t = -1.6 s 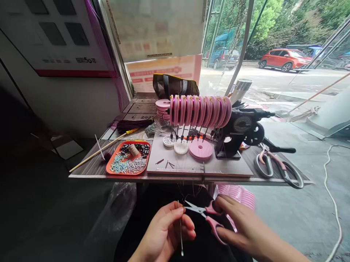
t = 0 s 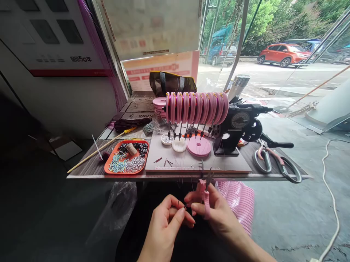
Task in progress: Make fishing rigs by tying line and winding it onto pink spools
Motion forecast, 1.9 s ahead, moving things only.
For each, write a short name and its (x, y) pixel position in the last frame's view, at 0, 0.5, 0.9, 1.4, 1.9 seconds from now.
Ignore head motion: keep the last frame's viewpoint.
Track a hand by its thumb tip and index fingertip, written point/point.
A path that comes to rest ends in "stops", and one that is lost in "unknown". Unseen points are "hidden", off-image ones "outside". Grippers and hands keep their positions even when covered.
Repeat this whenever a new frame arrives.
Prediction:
small pink-handled scissors: (205, 193) (201, 191) (200, 190) (201, 191) (203, 201)
right hand: (194, 205)/(198, 192) (188, 200)/(195, 188) (187, 201)/(195, 189) (187, 200)/(195, 189) (189, 208)/(197, 195)

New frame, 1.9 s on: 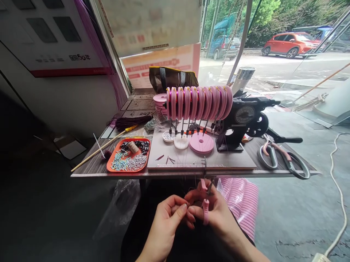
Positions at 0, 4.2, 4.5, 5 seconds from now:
small pink-handled scissors: (206, 199) (242, 159) stops
thin fishing line rig: (187, 205) (186, 222) (190, 218) (184, 207)
left hand: (190, 203)/(189, 211) (182, 224)/(186, 227) (188, 220)/(191, 224) (183, 208)/(182, 212)
right hand: (191, 206)/(199, 193) (225, 175)/(227, 180) (216, 189)/(217, 193) (210, 181)/(207, 181)

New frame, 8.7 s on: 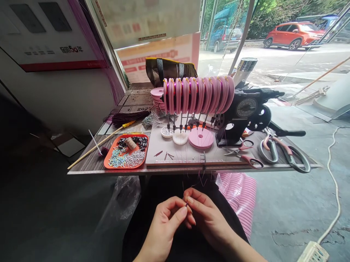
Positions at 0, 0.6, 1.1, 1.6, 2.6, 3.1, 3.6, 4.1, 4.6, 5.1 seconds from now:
small pink-handled scissors: (243, 154) (243, 154) (243, 154) (243, 154) (243, 154) (266, 197) (209, 210) (210, 214) (211, 217) (211, 217)
thin fishing line rig: (186, 202) (186, 200) (186, 200) (185, 199) (186, 192) stops
left hand: (189, 206)/(191, 216) (189, 204)/(192, 212) (189, 205)/(192, 210) (188, 204)/(190, 211) (184, 194)/(185, 200) (184, 197)/(184, 201) (184, 198)/(183, 197) (183, 199)/(185, 201) stops
right hand: (188, 197)/(186, 202) (189, 195)/(188, 199) (189, 193)/(187, 197) (186, 195)/(188, 203) (246, 155)/(242, 146) (263, 207)/(263, 197) (214, 218)/(220, 214) (209, 219)/(220, 220) stops

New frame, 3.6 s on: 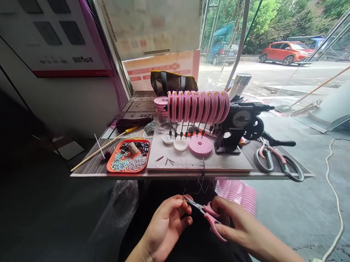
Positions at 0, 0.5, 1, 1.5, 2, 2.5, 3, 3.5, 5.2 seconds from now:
small pink-handled scissors: (209, 214) (209, 218) (210, 221) (210, 221) (210, 221) (212, 222) (213, 223) (212, 222) (253, 157)
left hand: (185, 201)/(184, 201) (184, 203)/(185, 205) (185, 204)/(187, 206) (186, 203)/(187, 206) (186, 203)/(187, 207) (186, 204)/(187, 207) (186, 204)/(186, 206) (186, 204)/(187, 206) (192, 201)/(190, 212)
right hand: (213, 224)/(220, 220) (209, 224)/(219, 226) (206, 224)/(220, 229) (208, 225)/(220, 228) (207, 225)/(220, 229) (208, 226)/(220, 230) (209, 228)/(220, 231) (209, 225)/(221, 231) (250, 161)/(263, 168)

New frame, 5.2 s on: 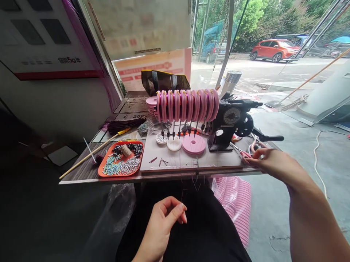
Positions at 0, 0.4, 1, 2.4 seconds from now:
thin fishing line rig: (182, 198) (182, 199) (199, 207) (175, 173)
left hand: (186, 203)/(184, 215) (185, 203)/(181, 218) (200, 239)/(198, 249) (152, 175)/(153, 164)
right hand: (242, 158)/(254, 165) (245, 149)/(249, 153) (202, 171)/(203, 178) (193, 170)/(194, 174)

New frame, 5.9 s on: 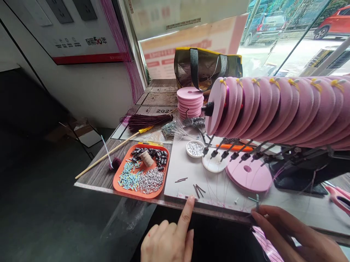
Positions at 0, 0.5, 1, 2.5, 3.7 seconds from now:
thin fishing line rig: (221, 206) (221, 205) (239, 210) (279, 239) (257, 212)
left hand: (180, 223)/(190, 198) (182, 222)/(189, 195) (176, 202)/(176, 177) (298, 241)/(289, 238) (187, 204)/(182, 178)

